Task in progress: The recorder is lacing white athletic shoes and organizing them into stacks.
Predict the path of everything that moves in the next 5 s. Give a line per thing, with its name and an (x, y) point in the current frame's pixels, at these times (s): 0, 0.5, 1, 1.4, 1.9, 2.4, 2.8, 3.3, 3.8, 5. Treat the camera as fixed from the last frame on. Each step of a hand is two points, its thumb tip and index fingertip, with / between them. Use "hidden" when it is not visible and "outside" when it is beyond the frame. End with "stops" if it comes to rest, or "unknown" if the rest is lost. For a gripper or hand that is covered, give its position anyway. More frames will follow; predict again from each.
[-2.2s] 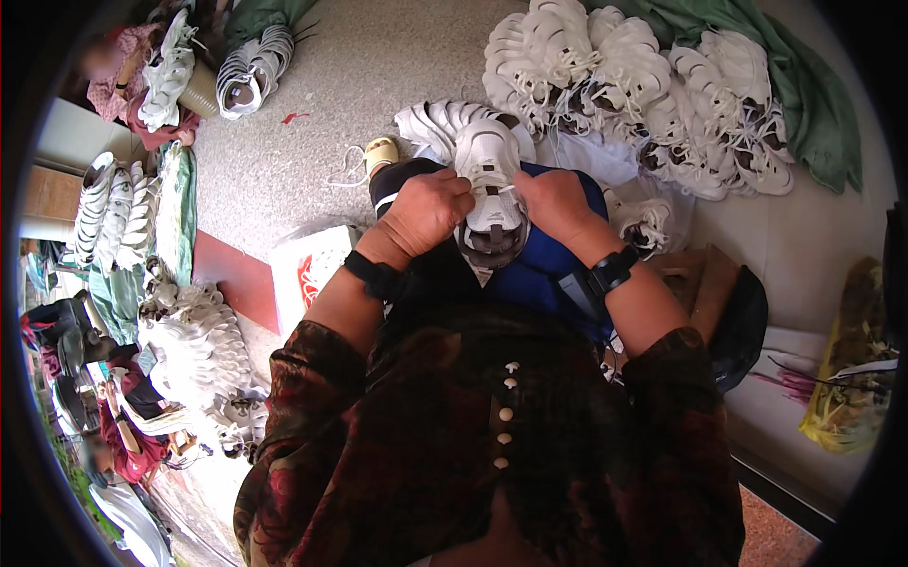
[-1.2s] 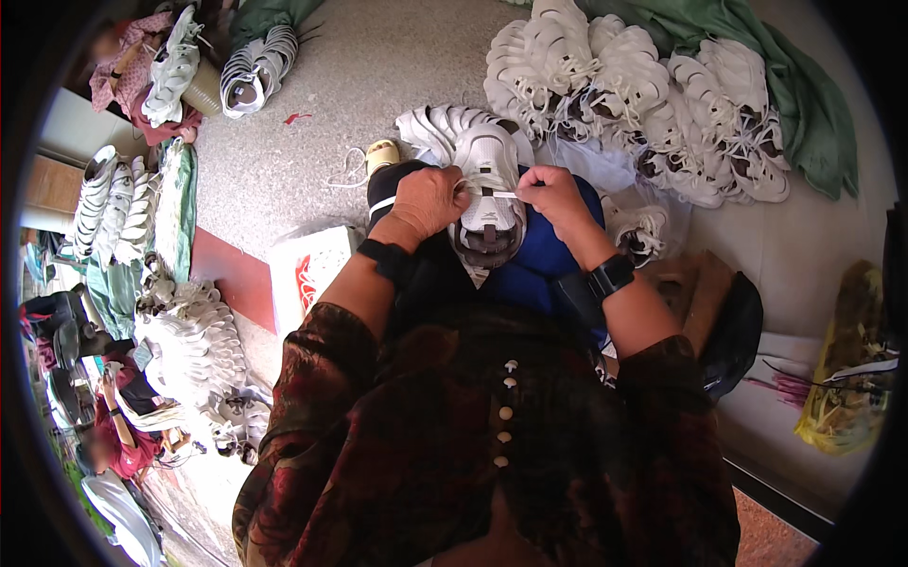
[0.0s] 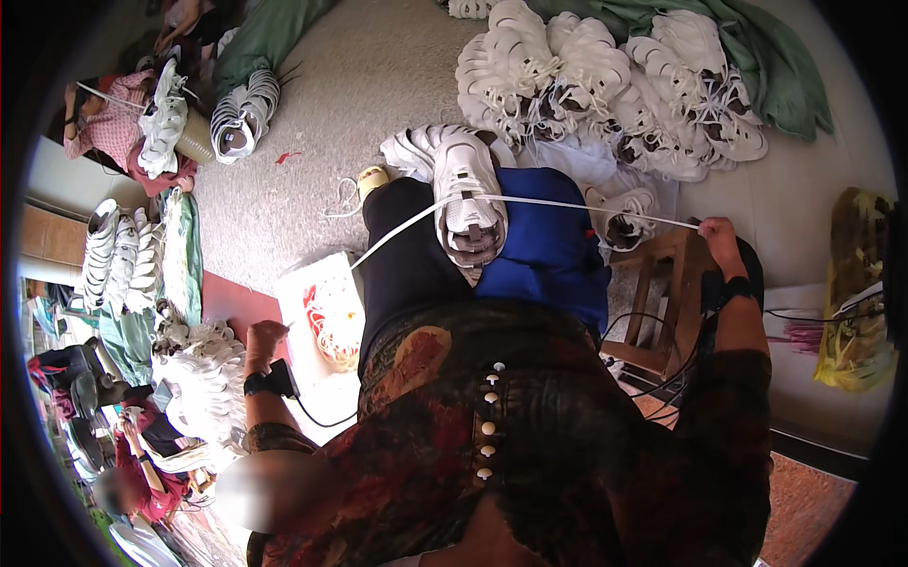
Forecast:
stack of laced white shoe uppers: (470, 198) (469, 197) (469, 199) (472, 198) (475, 193) (459, 180) (462, 177) (463, 170) (459, 178) (473, 203)
left hand: (285, 331)/(281, 331) (429, 227)/(425, 230) (438, 207)/(433, 215) (473, 207)/(472, 209) (462, 215)/(457, 213) (437, 200)/(434, 197) (447, 195)/(444, 195) (455, 208)/(448, 207) (441, 208)/(435, 193) (329, 261)/(328, 261)
right hand: (699, 227)/(700, 230) (511, 206)/(521, 209) (488, 192)/(500, 193) (492, 204)/(494, 201) (499, 205)/(498, 204) (460, 207)/(460, 207) (464, 208)/(465, 206) (468, 205)/(461, 206) (472, 213)/(476, 212) (650, 198)/(652, 207)

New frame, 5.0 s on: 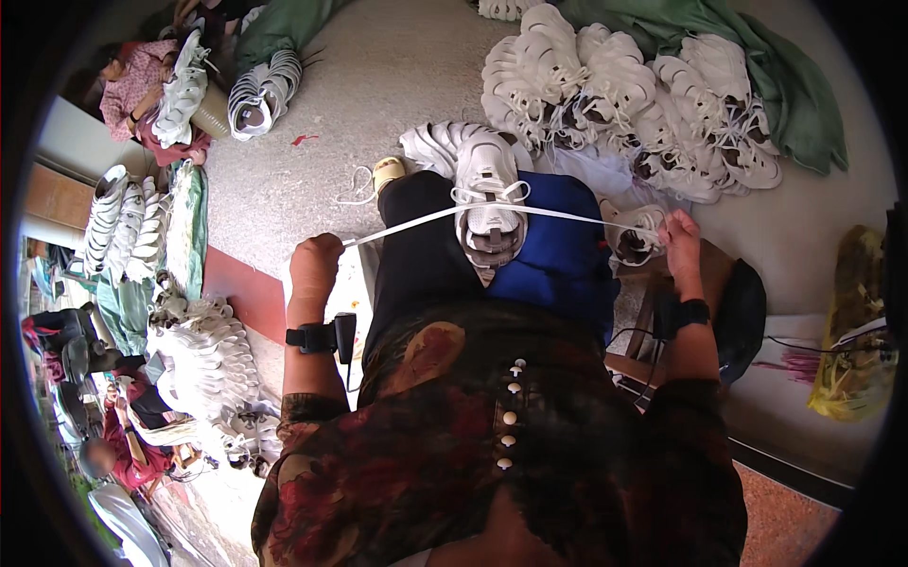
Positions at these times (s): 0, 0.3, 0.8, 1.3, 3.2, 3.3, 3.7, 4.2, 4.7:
stack of laced white shoe uppers: (490, 203) (484, 202) (488, 200) (491, 192) (481, 180) (481, 180) (480, 178) (480, 175) (486, 189)
left hand: (338, 247)/(337, 247) (307, 249)/(307, 251) (380, 229)/(381, 236) (502, 218)/(501, 219) (450, 205)/(449, 201) (452, 205)/(451, 199) (456, 206)/(455, 199) (463, 217)/(458, 214) (463, 204)/(462, 190)
right hand: (662, 215)/(664, 224) (642, 224)/(645, 224) (594, 211)/(598, 215) (515, 202)/(525, 204) (474, 217)/(470, 217) (477, 217)/(471, 215) (480, 218)/(471, 210) (481, 214)/(476, 212) (495, 258)/(488, 251)

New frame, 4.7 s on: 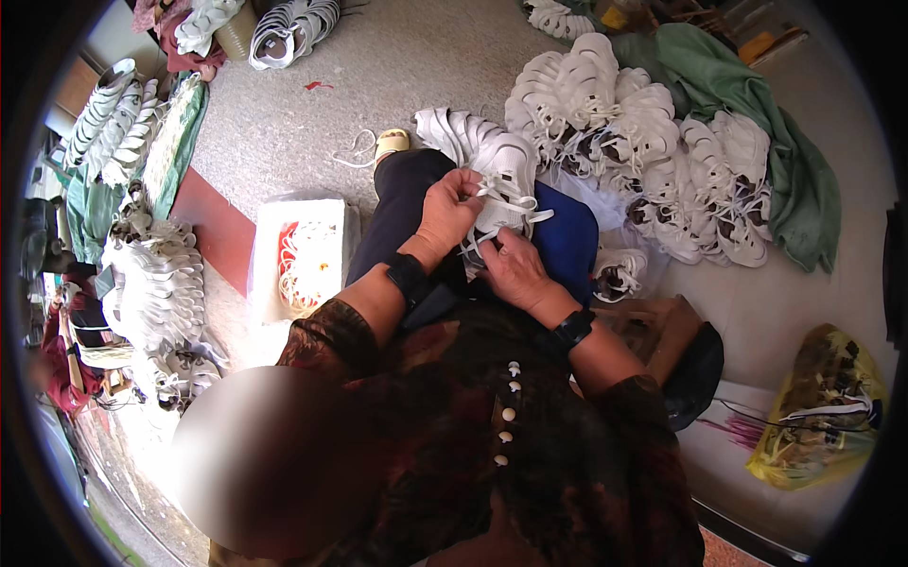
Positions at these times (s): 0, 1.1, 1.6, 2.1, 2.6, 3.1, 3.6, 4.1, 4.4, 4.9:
stack of laced white shoe uppers: (504, 191) (496, 194) (505, 204) (500, 194) (598, 155) (604, 199) (562, 221) (555, 215) (554, 223) (558, 211)
white shoelace: (506, 204) (528, 204) (548, 196) (518, 203) (621, 180) (611, 206) (566, 226) (564, 222) (565, 229) (567, 219)
left hand: (477, 200)/(480, 185) (443, 180)/(450, 179) (454, 188)/(459, 190) (444, 193)/(457, 195) (478, 162)/(479, 168) (495, 202)/(492, 201) (493, 205)/(497, 201) (494, 205)/(497, 201) (496, 206)/(498, 201) (483, 194)/(485, 187)
right hand: (492, 261)/(487, 252) (502, 259)/(505, 234) (529, 259)/(533, 229) (475, 273)/(485, 250) (589, 207)/(594, 171) (584, 230)/(586, 221) (544, 250)/(547, 243) (558, 244)/(556, 231) (565, 254)/(563, 256) (568, 219)/(569, 218)

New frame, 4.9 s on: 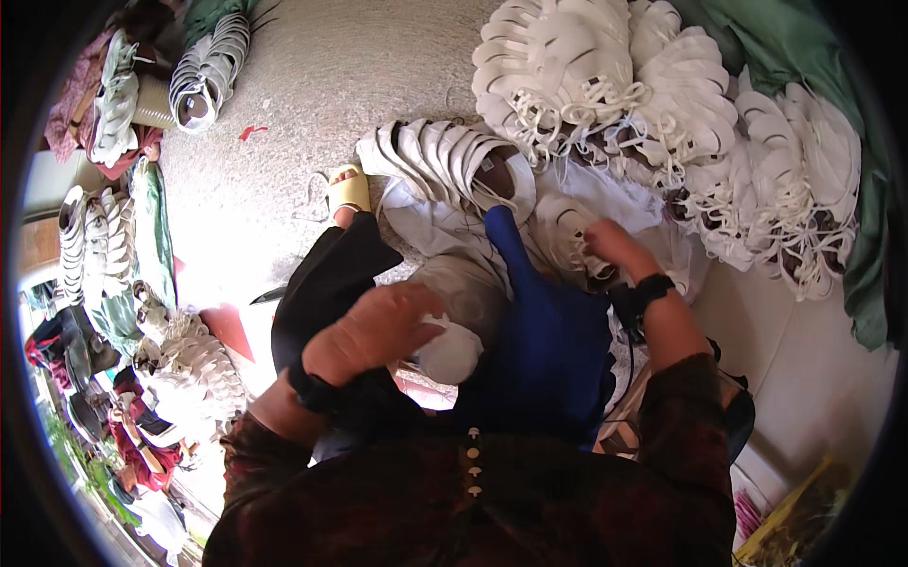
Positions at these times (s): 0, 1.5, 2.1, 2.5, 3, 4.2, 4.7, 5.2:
stack of unlaced white shoe uppers: (475, 167) (477, 173) (482, 199) (459, 295) (416, 349) (465, 329) (462, 294) (467, 328)
left hand: (433, 327)/(434, 312) (441, 284)/(438, 268) (412, 248)/(410, 219) (417, 371)/(401, 329) (360, 425)/(348, 385) (456, 367)/(445, 342) (456, 340)/(443, 312) (351, 339)/(344, 321)
right hand: (582, 246)/(584, 241) (490, 148)/(503, 158) (489, 240)/(506, 243) (489, 361)/(501, 360) (428, 415)/(418, 378) (482, 339)/(488, 320) (495, 327)/(505, 288) (542, 340)/(555, 307)

